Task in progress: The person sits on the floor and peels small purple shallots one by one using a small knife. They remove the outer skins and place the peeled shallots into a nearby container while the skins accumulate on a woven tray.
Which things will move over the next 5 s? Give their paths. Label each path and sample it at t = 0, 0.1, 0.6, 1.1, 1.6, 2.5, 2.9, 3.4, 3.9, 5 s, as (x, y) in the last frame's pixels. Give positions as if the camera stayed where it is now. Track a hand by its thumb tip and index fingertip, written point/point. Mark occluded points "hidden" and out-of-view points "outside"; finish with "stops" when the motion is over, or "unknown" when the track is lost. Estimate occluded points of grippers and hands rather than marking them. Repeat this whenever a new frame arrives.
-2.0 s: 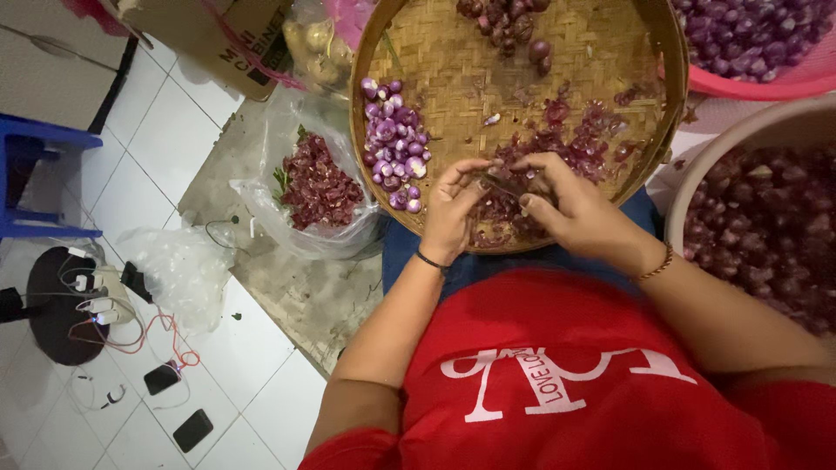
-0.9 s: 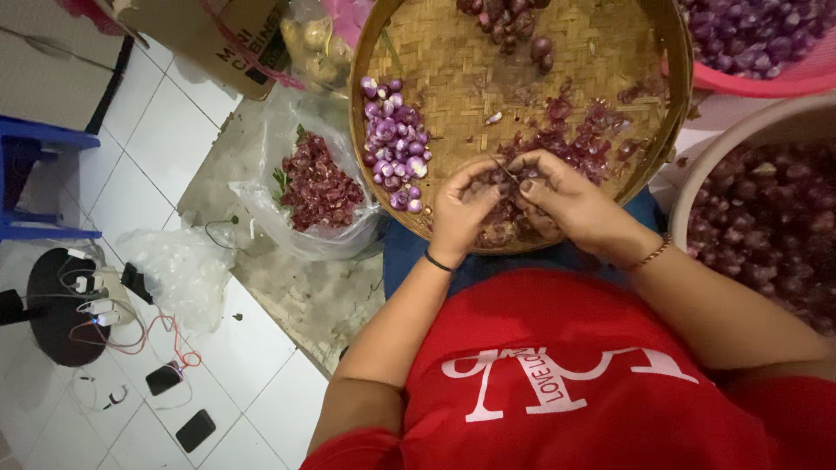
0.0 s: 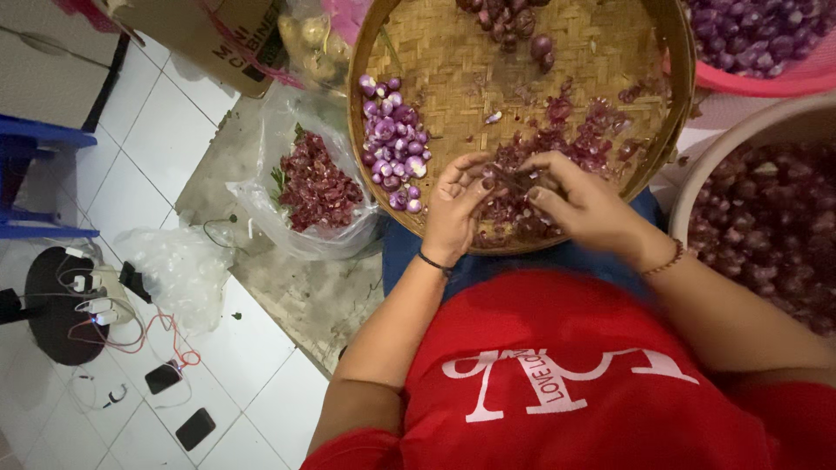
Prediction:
small knife: (512, 179) (506, 186) (505, 182) (505, 182) (524, 173) (504, 172) (519, 165) (517, 171) (526, 154) (528, 155)
small purple shallot: (491, 175) (492, 175) (491, 179) (492, 180) (497, 179) (493, 174) (495, 171) (494, 176) (494, 173) (479, 163)
right hand: (534, 195)/(523, 170) (530, 205)/(519, 175) (527, 201)/(511, 170) (528, 202)/(513, 171) (538, 192)/(519, 168) (522, 193)/(510, 164) (528, 193)/(513, 161) (530, 192)/(510, 167) (539, 181)/(526, 154) (557, 185)/(540, 158)

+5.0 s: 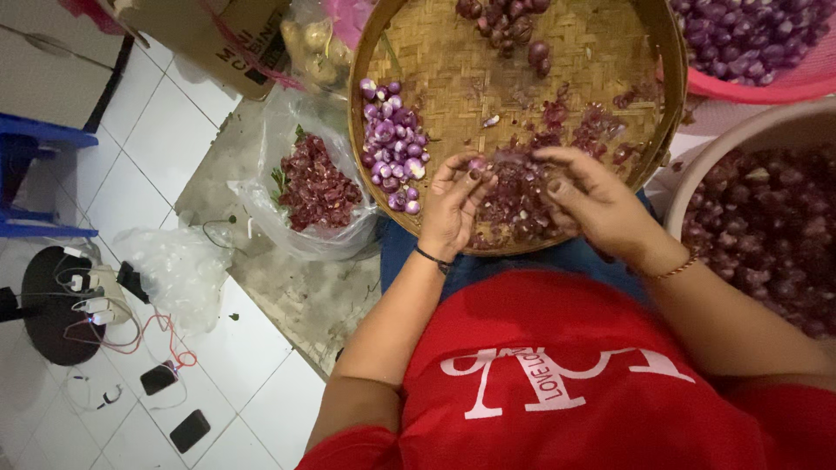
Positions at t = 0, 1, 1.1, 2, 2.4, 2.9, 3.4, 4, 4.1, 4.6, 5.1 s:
small knife: (525, 158) (531, 155) (536, 155) (560, 28) (501, 93) (512, 163) (493, 199) (490, 192) (490, 188) (521, 177) (508, 183)
small purple shallot: (477, 166) (485, 173) (485, 175) (402, 162) hidden hidden hidden hidden hidden hidden hidden
larger purple shallot: (538, 52) (538, 52) (538, 52) (548, 51) (507, 114) (474, 171) (477, 190) (486, 195) (487, 195) (488, 192) (478, 185)
left hand: (473, 173)/(472, 157) (476, 181)/(482, 164) (476, 184)/(481, 167) (413, 167)/(406, 150) (471, 169)/(460, 136) (463, 181)/(468, 162) (479, 195)/(477, 174) (486, 205)/(482, 185) (488, 204)/(483, 183) (480, 199)/(483, 171) (471, 195)/(467, 175)
right hand: (554, 188)/(537, 161) (543, 179)/(525, 149) (546, 179)/(529, 145) (551, 54)/(575, 36) (508, 124)/(503, 96) (525, 182)/(506, 152) (509, 217)/(501, 176) (506, 208)/(500, 182) (508, 204)/(504, 182) (518, 187)/(515, 173) (525, 204)/(521, 173)

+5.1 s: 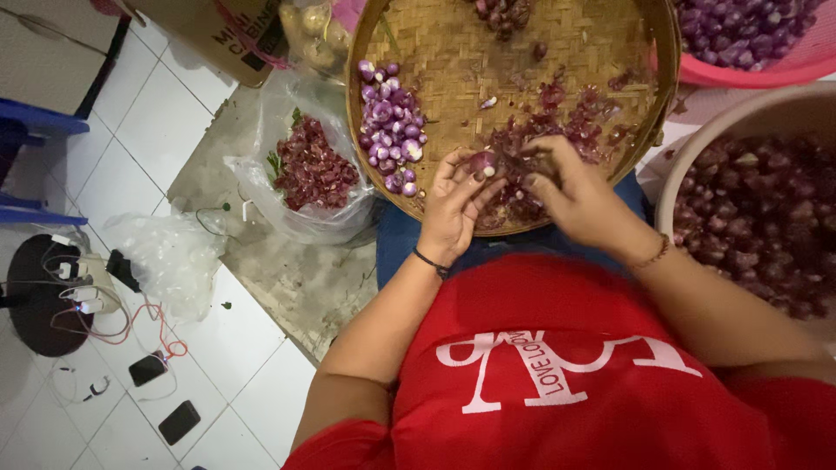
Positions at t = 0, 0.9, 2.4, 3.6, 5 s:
small knife: (517, 162) (503, 169) (499, 176) (513, 152) (513, 182)
right hand: (534, 184)/(531, 151) (520, 184)/(507, 162) (516, 191)/(500, 163) (531, 177)/(519, 151) (538, 199)/(519, 154)

